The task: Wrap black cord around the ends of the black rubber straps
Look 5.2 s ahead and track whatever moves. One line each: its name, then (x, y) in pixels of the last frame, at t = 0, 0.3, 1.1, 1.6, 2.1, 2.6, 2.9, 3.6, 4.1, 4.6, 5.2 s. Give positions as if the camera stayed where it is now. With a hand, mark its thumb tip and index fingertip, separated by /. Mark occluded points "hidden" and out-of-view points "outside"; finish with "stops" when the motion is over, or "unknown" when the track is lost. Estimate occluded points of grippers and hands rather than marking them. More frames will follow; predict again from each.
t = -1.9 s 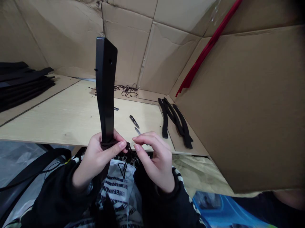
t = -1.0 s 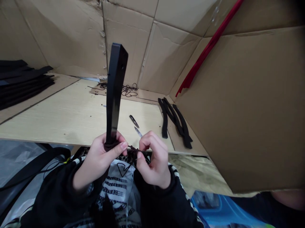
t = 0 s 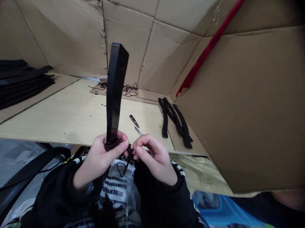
black strap partly wrapped in cord: (112, 129) (113, 129) (121, 132) (118, 130) (119, 131) (121, 133) (122, 134) (116, 132) (115, 131) (111, 128) (113, 128)
black wrapping cord: (130, 153) (130, 153) (138, 152) (135, 150) (132, 151) (136, 152) (135, 153) (133, 150) (132, 149) (133, 145) (130, 139)
left hand: (130, 141)/(128, 143) (130, 142)/(126, 144) (136, 145)/(132, 148) (135, 146)/(135, 139) (136, 150)/(133, 144) (137, 156)/(132, 152) (138, 156)/(132, 151) (134, 152)/(128, 150) (131, 150)/(125, 149) (130, 142)/(124, 146) (130, 143)/(129, 137)
right hand: (134, 150)/(134, 151) (133, 148)/(127, 145) (142, 146)/(145, 149) (137, 145)/(139, 146) (135, 145)/(136, 147) (142, 147)/(142, 150) (138, 149)/(144, 152) (142, 144)/(138, 148) (145, 151)/(140, 149) (135, 150)/(136, 142) (139, 159)/(131, 141)

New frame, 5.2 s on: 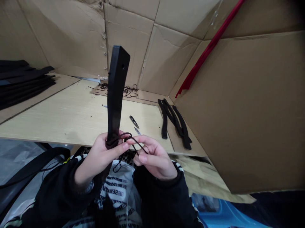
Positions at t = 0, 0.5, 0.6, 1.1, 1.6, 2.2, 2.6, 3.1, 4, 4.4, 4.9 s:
black wrapping cord: (131, 139) (131, 144) (131, 144) (131, 145) (132, 148) stops
left hand: (130, 143)/(129, 137) (131, 145)/(128, 142) (131, 146)/(128, 143) (129, 143)/(126, 140) (131, 148)/(127, 147) (130, 143)/(127, 144) stops
right hand: (139, 159)/(132, 141) (145, 152)/(136, 145) (144, 148)/(141, 146) (149, 165)/(138, 177) (130, 154)/(134, 149) (135, 147)/(132, 144) (136, 146)/(133, 144) (135, 145)/(131, 144) (133, 148)/(132, 147) (136, 146)/(137, 149) (134, 150)/(131, 147)

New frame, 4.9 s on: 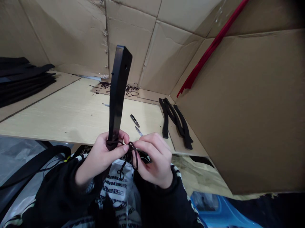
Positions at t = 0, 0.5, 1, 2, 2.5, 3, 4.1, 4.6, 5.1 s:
black strap partly wrapped in cord: (114, 128) (115, 129) (113, 128) (109, 127) (113, 129) (103, 123) (92, 121) (79, 120) (81, 121)
black wrapping cord: (132, 147) (132, 149) (130, 145) (131, 143) (136, 148) (132, 144) (130, 152) (131, 163) (133, 163)
left hand: (130, 145)/(127, 144) (129, 144)/(125, 144) (127, 143)/(123, 144) (124, 142)/(120, 143) (128, 145)/(124, 146) (120, 139)/(116, 141) (111, 134)/(107, 133) (103, 136)/(98, 134) (102, 136)/(97, 134)
right hand: (135, 150)/(132, 146) (140, 145)/(141, 147) (137, 146)/(141, 149) (153, 132)/(150, 130) (190, 133)/(185, 146) (202, 137)/(191, 150) (199, 159)/(192, 169) (198, 172)/(200, 185) unknown

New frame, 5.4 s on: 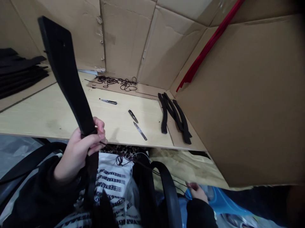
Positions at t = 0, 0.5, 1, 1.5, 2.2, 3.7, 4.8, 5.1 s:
black strap partly wrapped in cord: (84, 118) (94, 118) (95, 120) (103, 125) (105, 126) (107, 128) (97, 125) (96, 124)
black wrapping cord: (128, 161) (121, 157) (131, 154) (126, 148) (130, 150) (125, 160) (123, 153) (122, 151)
left hand: (107, 134)/(101, 132) (112, 135)/(108, 134) (115, 137)/(112, 135) (126, 148)/(126, 141) (127, 150)/(124, 145) (127, 159)/(121, 158) (121, 148)/(114, 148) (119, 146)/(112, 146)
right hand: (185, 181)/(189, 188) (137, 167)/(134, 154) (129, 157)/(124, 164) (126, 155)/(126, 164) (131, 152)/(127, 148) (131, 160)/(127, 159) (131, 152)/(129, 140) (126, 151)/(123, 146)

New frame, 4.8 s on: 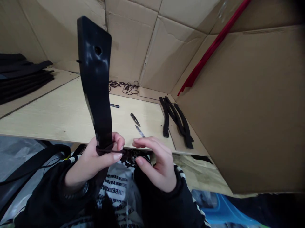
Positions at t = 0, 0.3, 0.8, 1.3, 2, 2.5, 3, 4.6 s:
black strap partly wrapped in cord: (103, 129) (102, 128) (104, 129) (106, 129) (109, 131) (96, 127) (120, 136) (80, 124)
black wrapping cord: (128, 156) (126, 154) (135, 154) (129, 150) (131, 152) (141, 148) (161, 162) (129, 164)
left hand: (125, 151)/(119, 151) (123, 150)/(116, 150) (124, 147)/(117, 147) (126, 149)/(120, 149) (128, 150)/(121, 150) (118, 143)/(112, 144) (135, 155)/(130, 154) (100, 132)/(98, 130)
right hand: (135, 156)/(133, 143) (130, 154)/(127, 150) (149, 161)/(147, 160) (132, 153)/(128, 144) (141, 147)/(136, 142) (176, 150)/(175, 147) (210, 172)/(207, 168) (199, 189)/(195, 186)

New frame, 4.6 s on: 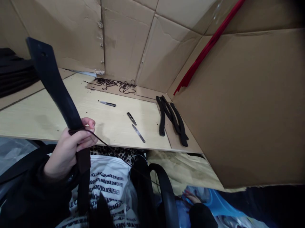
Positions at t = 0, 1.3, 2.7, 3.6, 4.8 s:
black strap partly wrapped in cord: (74, 122) (118, 131) (130, 130) stops
black wrapping cord: (125, 162) (123, 137) (139, 141) (131, 143) (134, 142)
left hand: (95, 130)/(93, 129) (116, 131)/(119, 131) (124, 136)/(128, 152) (121, 133)/(126, 154) (121, 138)/(129, 150)
right hand: (193, 185)/(189, 182) (123, 138)/(119, 135) (130, 139)/(130, 141) (127, 138)/(121, 125) (130, 142)/(127, 136)

